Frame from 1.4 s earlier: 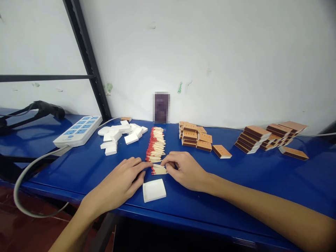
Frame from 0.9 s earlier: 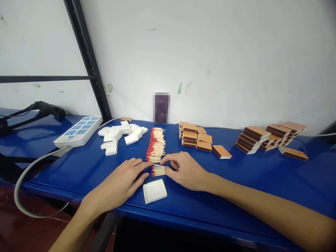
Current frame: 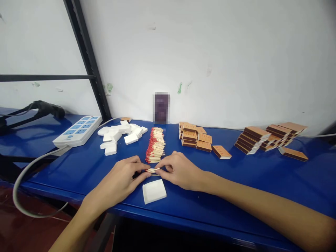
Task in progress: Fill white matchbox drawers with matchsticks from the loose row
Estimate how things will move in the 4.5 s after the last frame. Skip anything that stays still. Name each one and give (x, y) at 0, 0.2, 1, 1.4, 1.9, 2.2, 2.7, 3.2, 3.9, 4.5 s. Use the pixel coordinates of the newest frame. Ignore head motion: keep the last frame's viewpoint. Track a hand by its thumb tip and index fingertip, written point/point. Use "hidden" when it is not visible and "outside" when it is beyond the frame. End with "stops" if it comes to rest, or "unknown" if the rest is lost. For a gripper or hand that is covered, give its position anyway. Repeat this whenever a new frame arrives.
white matchbox drawer: (154, 192) (154, 192) (154, 192) (154, 192) (154, 192) (154, 192) (153, 206) (155, 203) (155, 200) (157, 198)
bunch of red-tipped matchsticks: (153, 171) (154, 172) (151, 169) (151, 167) (151, 168) (151, 173) (152, 189) (151, 186) (153, 187) (154, 196)
left hand: (150, 172)/(154, 171) (150, 172)/(154, 174) (149, 171)/(150, 174) (148, 168)/(146, 172) (151, 168)/(148, 173) (149, 176)/(146, 181) (148, 191)/(143, 199) (147, 190)/(143, 198) (144, 192)/(150, 194) (151, 204)/(152, 195)
right hand: (159, 171)/(156, 174) (161, 173)/(157, 177) (153, 171)/(155, 172) (155, 168)/(156, 168) (156, 170)/(157, 170) (153, 175)/(158, 180) (157, 193)/(163, 200) (156, 186)/(161, 193) (159, 187)/(160, 194) (163, 192)/(163, 195)

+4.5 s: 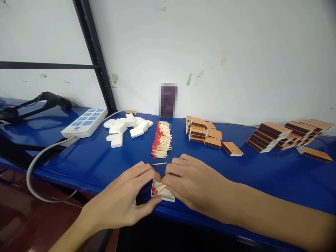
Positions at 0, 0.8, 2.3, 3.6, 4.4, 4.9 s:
white matchbox drawer: (163, 191) (164, 186) (165, 185) stops
single red-tipped matchstick: (160, 164) (160, 164) (173, 169) (165, 178) stops
left hand: (158, 197)/(159, 188) (160, 195)/(166, 189) (157, 192)/(170, 186) (152, 164)/(157, 160) (153, 156)/(154, 159) (153, 158)/(156, 159)
right hand: (170, 186)/(170, 189) (170, 172)/(174, 177) (183, 164)/(193, 172) (173, 156)/(171, 158) (169, 159)/(165, 161) (169, 160)/(164, 162)

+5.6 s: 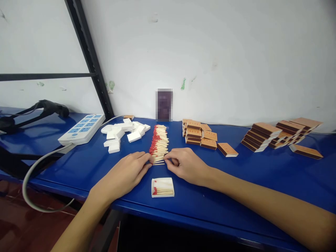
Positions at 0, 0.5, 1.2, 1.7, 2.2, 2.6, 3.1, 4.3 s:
right hand: (168, 162)/(166, 166) (167, 162)/(164, 166) (167, 162)/(161, 165) (167, 162)/(159, 163) (169, 162)/(164, 164) (170, 161)/(171, 163) (168, 161)/(170, 163) (165, 163)/(161, 164)

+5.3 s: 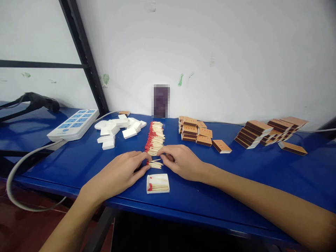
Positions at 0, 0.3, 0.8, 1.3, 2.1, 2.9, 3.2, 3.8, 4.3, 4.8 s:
left hand: (150, 165)/(152, 165) (151, 165)/(152, 161) (150, 166)/(153, 158) (151, 166)/(152, 156) (150, 166)/(154, 162) (150, 165)/(153, 164) (151, 165)/(152, 166) (151, 165)/(152, 162) (151, 163)/(148, 166) (151, 163)/(148, 165)
right hand: (164, 157)/(158, 159) (165, 157)/(154, 158) (165, 158)/(154, 158) (165, 158)/(157, 161) (164, 160)/(157, 161) (167, 165)/(159, 162) (164, 163)/(158, 162) (158, 166)/(156, 167) (157, 164)/(159, 166) (158, 163)/(160, 163)

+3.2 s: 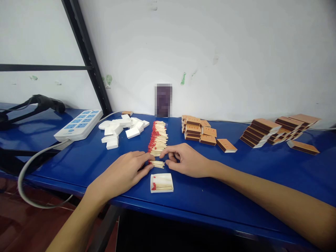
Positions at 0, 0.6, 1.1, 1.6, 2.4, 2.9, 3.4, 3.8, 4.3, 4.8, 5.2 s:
bunch of red-tipped matchsticks: (158, 164) (157, 163) (156, 161) (157, 161) (160, 162) (162, 171) (161, 179) (157, 182) (161, 181) stops
left hand: (154, 164)/(155, 165) (155, 164)/(156, 162) (154, 162)/(152, 165) (155, 162)/(151, 164) (156, 162)/(152, 163) (155, 175)/(148, 181) (158, 184)/(154, 190) (153, 192)/(154, 185) (155, 193)/(156, 182) (155, 191)/(163, 179) (157, 190)/(155, 178)
right hand: (168, 163)/(162, 161) (161, 165)/(160, 166) (161, 163)/(163, 165) (161, 162)/(163, 162) (162, 164)/(165, 161) (167, 174)/(170, 175) (168, 185)/(169, 183) (166, 181)/(167, 182) (172, 176)/(173, 179) (162, 179)/(168, 177) (161, 176)/(166, 179)

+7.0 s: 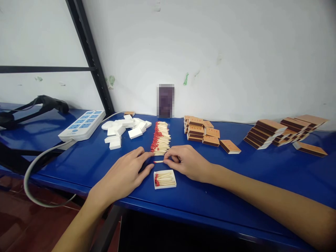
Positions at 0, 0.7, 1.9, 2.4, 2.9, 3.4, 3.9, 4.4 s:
right hand: (168, 161)/(167, 164) (165, 162)/(164, 160) (166, 161)/(165, 163) (166, 161)/(162, 160) (166, 161)/(159, 159) (166, 161)/(162, 163) stops

